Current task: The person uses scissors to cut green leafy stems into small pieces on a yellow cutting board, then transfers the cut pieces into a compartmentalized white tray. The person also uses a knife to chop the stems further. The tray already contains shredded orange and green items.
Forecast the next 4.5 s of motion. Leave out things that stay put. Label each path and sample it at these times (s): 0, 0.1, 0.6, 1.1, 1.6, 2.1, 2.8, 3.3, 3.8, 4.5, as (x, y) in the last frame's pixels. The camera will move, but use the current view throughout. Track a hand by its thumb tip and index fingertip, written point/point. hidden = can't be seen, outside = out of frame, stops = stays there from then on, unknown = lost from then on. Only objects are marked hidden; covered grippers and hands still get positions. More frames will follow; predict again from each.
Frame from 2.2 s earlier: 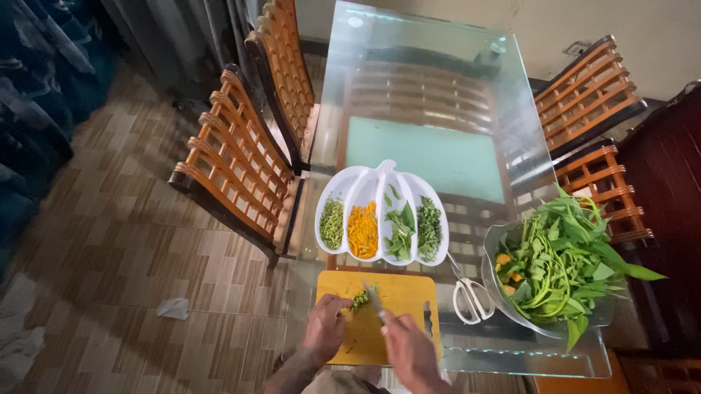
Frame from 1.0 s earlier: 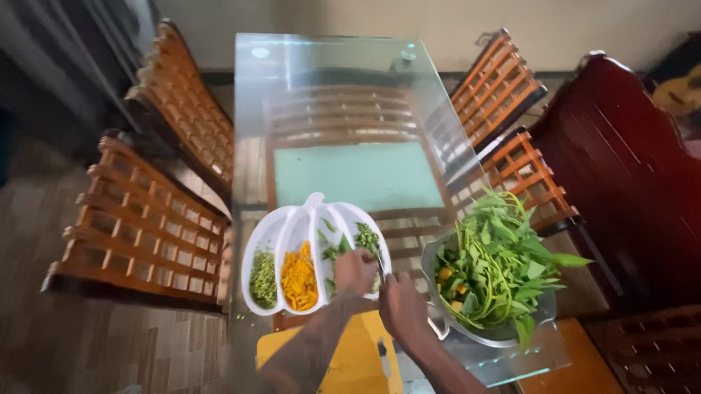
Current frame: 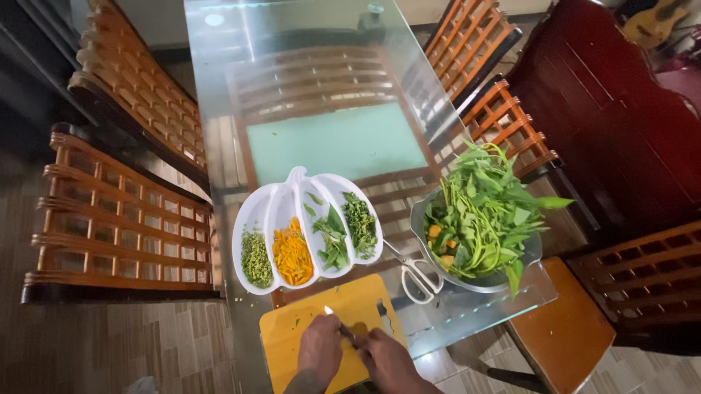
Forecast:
black-handled knife: (343, 328) (350, 311) (367, 304) (360, 288) (360, 288) (360, 288) (360, 288) (370, 291) (377, 312) (377, 312)
long leafy green stem: hidden hidden hidden hidden hidden (473, 221) (294, 311) (285, 319) (281, 320) (272, 310)
left hand: (337, 335)/(340, 330) (343, 315)/(346, 313) (380, 246)/(385, 228) (470, 263)/(461, 250) (462, 227)/(452, 230) (482, 189)/(483, 196) (290, 343)/(296, 332) (300, 353)/(301, 346) (296, 342)/(288, 318) (290, 333)/(281, 318)
right hand: (362, 355)/(356, 345) (367, 335)/(368, 329) (363, 312)/(364, 304) (458, 305)/(460, 304) (479, 258)/(475, 247) (456, 256)/(470, 246) (406, 286)/(404, 265) (372, 307)/(375, 294) (417, 292)/(424, 272) (414, 281)/(422, 263)

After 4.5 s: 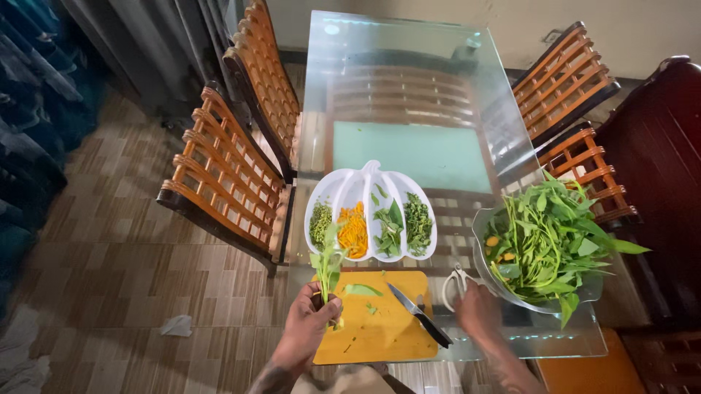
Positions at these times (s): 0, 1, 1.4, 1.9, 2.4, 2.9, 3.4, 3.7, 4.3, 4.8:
white-handled scissors: (458, 282) (375, 340) (375, 337) (381, 333) (386, 347) (384, 337) (385, 323) (381, 318) (384, 334) (383, 323)
long leafy green stem: (326, 278) (327, 281) (332, 281) (339, 281) (326, 270) (332, 270) (345, 273) (352, 278) (356, 282) (343, 292)
left hand: (337, 302)/(331, 288) (347, 296)/(337, 287) (351, 302)/(341, 291) (355, 320)/(344, 286) (338, 284)/(323, 260) (347, 294)/(336, 266) (340, 292)/(343, 291) (346, 298)/(351, 299) (348, 292)/(356, 292) (350, 305)/(344, 301)
right hand: (457, 301)/(469, 286) (373, 358)/(375, 357) (375, 353)/(376, 356) (381, 351)/(382, 354) (393, 369)/(394, 372) (384, 359)/(388, 362) (388, 341)/(390, 346) (384, 341)/(387, 343) (388, 358)/(391, 356) (380, 346)/(387, 332)

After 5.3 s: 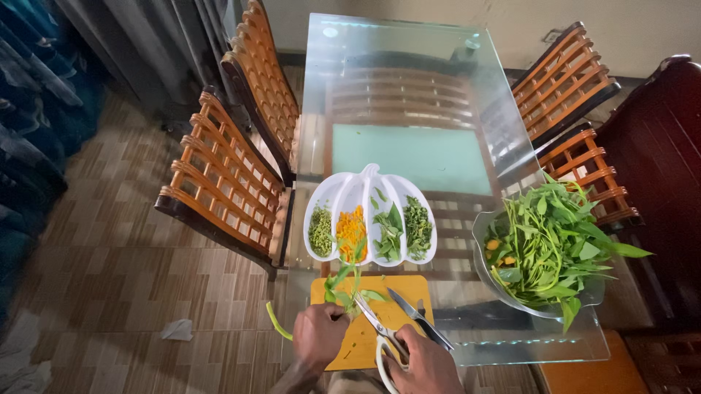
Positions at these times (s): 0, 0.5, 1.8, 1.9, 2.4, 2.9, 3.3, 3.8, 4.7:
white-handled scissors: (382, 333) (390, 334) (387, 324) (387, 324) (391, 334) (393, 324) (394, 325) (391, 319) (388, 343)
long leafy green stem: (342, 301) (346, 305) (340, 312) (340, 312) (341, 321) (340, 321) (340, 320) (338, 322) (335, 314)
left hand: (345, 316)/(341, 315) (350, 321)/(342, 319) (339, 334)/(338, 330) (339, 336)/(337, 336) (340, 350)/(335, 352) (338, 352)/(334, 345) (337, 350)/(333, 349) (333, 351)/(331, 349) (340, 339)/(333, 324)
right hand: (386, 358)/(398, 339) (389, 351)/(396, 346) (391, 347)/(402, 324) (389, 345)/(402, 324) (396, 355)/(405, 334) (391, 334)/(397, 344) (390, 333)/(397, 339) (389, 340)/(405, 321) (389, 361)/(395, 354)

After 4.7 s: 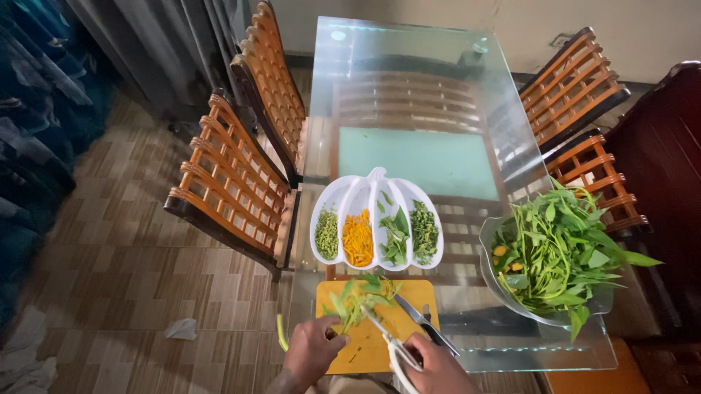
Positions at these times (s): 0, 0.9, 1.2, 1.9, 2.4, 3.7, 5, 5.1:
white-handled scissors: (393, 344) (390, 351) (389, 349) (390, 347) (382, 350) (374, 345) stops
left hand: (346, 339)/(339, 323) (339, 329)/(330, 279) (340, 332)/(334, 281) (344, 333)/(326, 287) (334, 329)/(328, 289) (329, 303)/(337, 312) (337, 310)/(345, 314) (339, 308)/(349, 313)
right hand: (395, 362)/(400, 355) (392, 367)/(407, 364) (394, 369)/(408, 359) (394, 366)/(404, 360) (387, 370)/(399, 361) (374, 362)/(379, 367) (380, 356)/(380, 363) (380, 357)/(381, 364)

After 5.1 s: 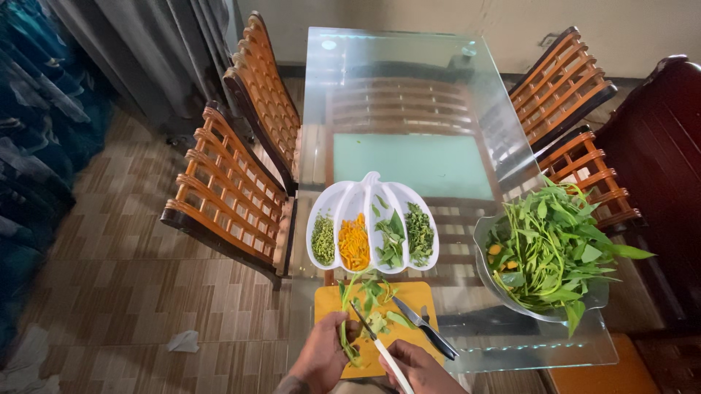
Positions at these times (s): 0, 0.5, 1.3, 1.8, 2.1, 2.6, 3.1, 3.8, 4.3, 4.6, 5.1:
white-handled scissors: (379, 344) (382, 357) (382, 336) (381, 341) (384, 332) (383, 319) (420, 328) (448, 309) stops
long leafy green stem: (344, 322) (346, 322) (344, 317) (343, 314) (343, 311) (347, 311) (314, 331) (322, 333) (341, 334) (336, 329) (341, 325)
bunch of cut green leaves: (378, 311) (378, 311) (378, 311) (378, 311) (378, 311) (378, 311) (378, 311) (378, 311) (348, 293) (345, 296) (388, 252)
left hand: (341, 311)/(350, 316) (343, 303)/(345, 317) (341, 309)/(352, 309) (336, 298)/(343, 319) (335, 299)/(342, 321) (341, 304)/(346, 326) (308, 304)/(314, 306) (317, 305)/(310, 289) (339, 312)/(332, 275) (333, 317)/(322, 285) (339, 315)/(337, 287)
right hand: (383, 359)/(384, 366) (385, 371)/(390, 377) (390, 344)/(378, 350) (387, 352)/(381, 361) (397, 342)/(383, 356) (397, 326)/(382, 340) (423, 348)/(430, 335) (401, 325)/(408, 296) (372, 320)/(362, 282) (366, 316)/(342, 289) (389, 258)/(390, 248)

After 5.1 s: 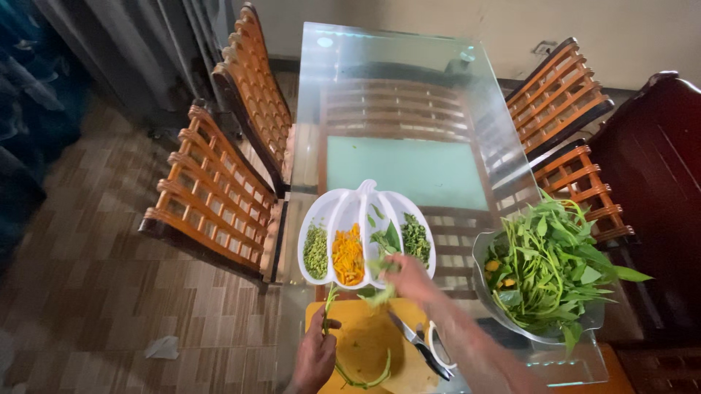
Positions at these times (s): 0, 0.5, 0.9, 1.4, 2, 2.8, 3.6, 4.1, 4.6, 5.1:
white-handled scissors: (438, 343) (438, 343) (438, 343) (438, 343) (438, 343) (438, 328) (408, 374) (373, 392) outside outside
long leafy green stem: (330, 348) (330, 341) (333, 339) (330, 346) (332, 354) (330, 358) (319, 346) (333, 334) (340, 333) (352, 342)
bunch of cut green leaves: (382, 274) (381, 240) stops
left hand: (327, 338)/(326, 307) (332, 329)/(326, 303) (332, 333)/(330, 303) (328, 339)/(325, 307) (333, 336)/(328, 315) (335, 367)/(318, 377) (330, 359)/(331, 352) (332, 348)/(336, 334) (337, 348)/(342, 336) (348, 356)/(353, 348)
right hand: (382, 277)/(383, 265) (395, 224)/(395, 218) (375, 306)/(369, 293) (392, 243)/(388, 243) (385, 270)/(384, 272) (440, 346)/(445, 337) outside/(409, 388) outside outside outside

